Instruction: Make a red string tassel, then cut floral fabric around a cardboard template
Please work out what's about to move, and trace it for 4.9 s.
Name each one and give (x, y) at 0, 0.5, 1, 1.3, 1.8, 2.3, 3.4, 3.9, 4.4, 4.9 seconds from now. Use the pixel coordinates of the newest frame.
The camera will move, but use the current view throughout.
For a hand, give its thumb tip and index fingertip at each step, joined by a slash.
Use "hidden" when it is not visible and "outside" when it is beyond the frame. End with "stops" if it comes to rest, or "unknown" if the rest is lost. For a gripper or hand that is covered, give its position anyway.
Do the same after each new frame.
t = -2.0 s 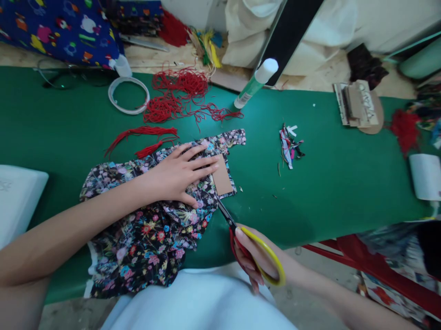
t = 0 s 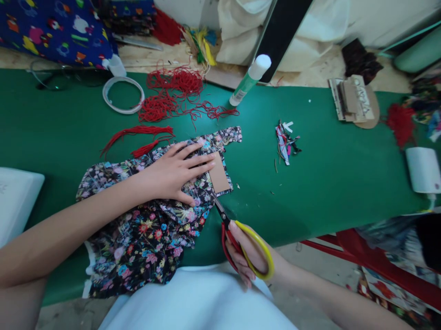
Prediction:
right hand: (226, 217)/(234, 251) (219, 236)/(208, 235) (215, 226)/(208, 244) (221, 214)/(228, 247) (221, 216)/(229, 247) (222, 217)/(230, 250) (219, 213)/(227, 247) (221, 211)/(232, 251) (222, 212)/(233, 247) unknown

